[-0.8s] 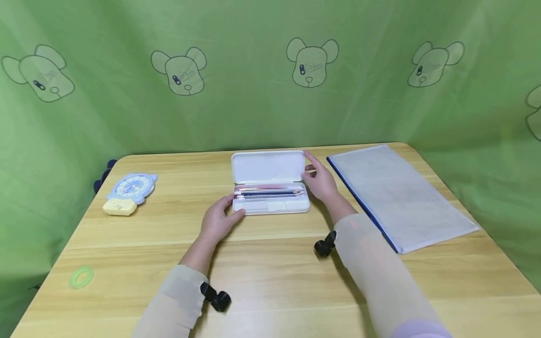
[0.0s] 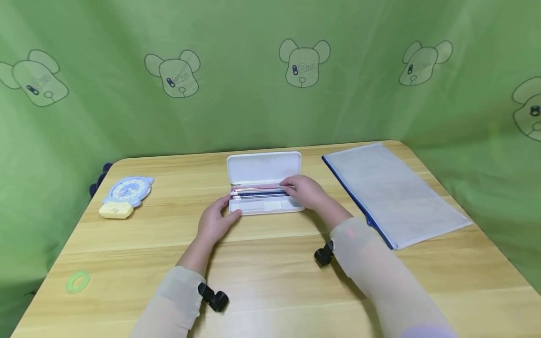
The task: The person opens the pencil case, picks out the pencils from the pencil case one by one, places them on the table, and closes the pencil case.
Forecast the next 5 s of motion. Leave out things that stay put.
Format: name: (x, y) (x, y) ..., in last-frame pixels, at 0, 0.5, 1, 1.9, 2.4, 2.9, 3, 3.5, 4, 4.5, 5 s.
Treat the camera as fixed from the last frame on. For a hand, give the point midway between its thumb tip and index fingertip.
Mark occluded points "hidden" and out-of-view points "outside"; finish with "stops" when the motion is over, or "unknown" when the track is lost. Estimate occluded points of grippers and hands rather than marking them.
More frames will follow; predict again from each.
teal pencil: hidden hidden (264, 191) (272, 194) (285, 220) (287, 225) stops
right hand: (295, 186) (293, 188) (293, 189) (309, 193) (319, 218) (320, 221) (320, 221) (310, 194) (295, 188) stops

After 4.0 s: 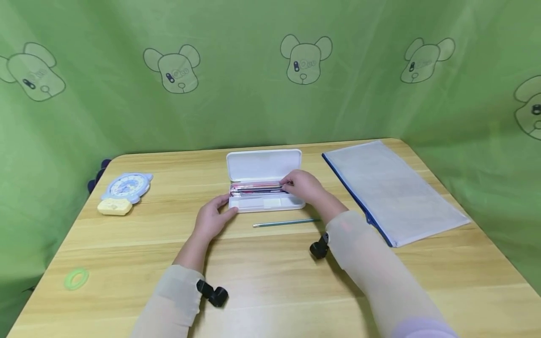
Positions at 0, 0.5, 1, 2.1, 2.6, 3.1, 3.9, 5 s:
dark navy pencil: hidden hidden (267, 190) (292, 203) (290, 227) stops
right hand: (295, 186) (294, 188) (294, 188) (328, 204) (326, 223) (325, 227) (310, 192) (298, 186)

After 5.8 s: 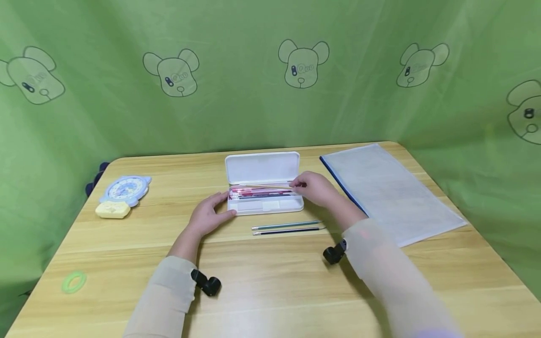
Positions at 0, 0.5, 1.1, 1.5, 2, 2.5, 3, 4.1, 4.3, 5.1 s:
yellow pencil: (266, 187) (283, 196) (290, 231) (292, 237) stops
right hand: (305, 187) (325, 196) (325, 228) (325, 233) (325, 235) (325, 226) (312, 193) (297, 189) (297, 190) (301, 187)

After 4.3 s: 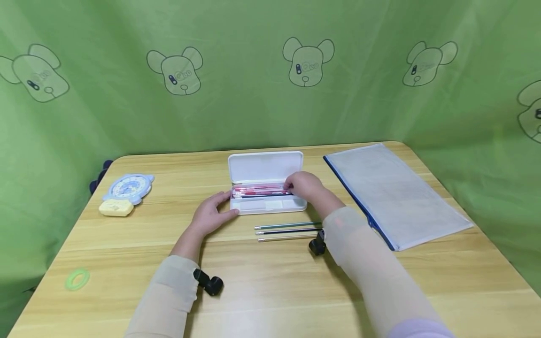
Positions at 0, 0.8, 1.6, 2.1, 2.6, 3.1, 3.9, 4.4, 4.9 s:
red pencil: (265, 191) (267, 187) (294, 204) (296, 234) (297, 244) stops
right hand: (300, 190) (305, 186) (332, 205) (335, 232) (333, 241) (333, 240) (307, 194) (300, 195) (299, 196)

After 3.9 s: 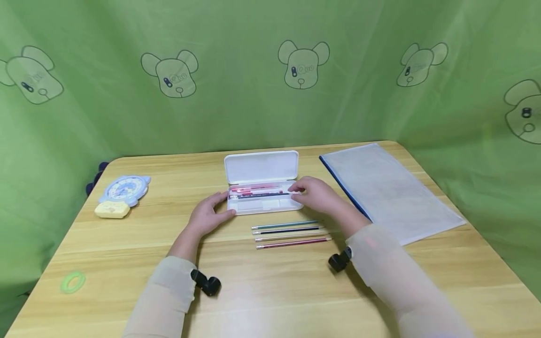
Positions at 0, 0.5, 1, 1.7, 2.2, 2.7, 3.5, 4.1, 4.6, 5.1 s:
dark purple pencil: hidden hidden (265, 194) (266, 192) (282, 193) (296, 214) (297, 248) stops
right hand: (304, 193) (296, 195) (296, 195) (301, 189) (321, 193) (334, 214) (334, 245) (333, 247) (330, 233) (310, 195)

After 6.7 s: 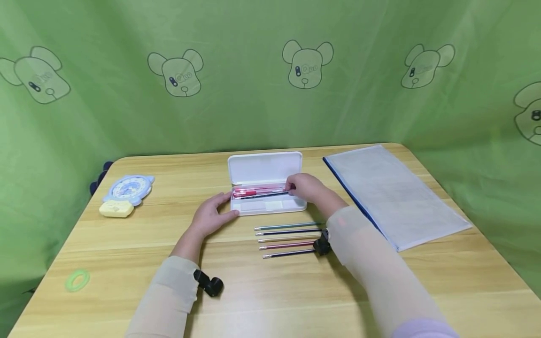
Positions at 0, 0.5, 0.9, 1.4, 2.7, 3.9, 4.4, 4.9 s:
dark blue striped pencil: (266, 194) (267, 194) (271, 189) (290, 192) (303, 260) stops
right hand: (302, 192) (303, 191) (309, 187) (332, 193) (345, 253) (320, 200) (300, 198) (299, 199)

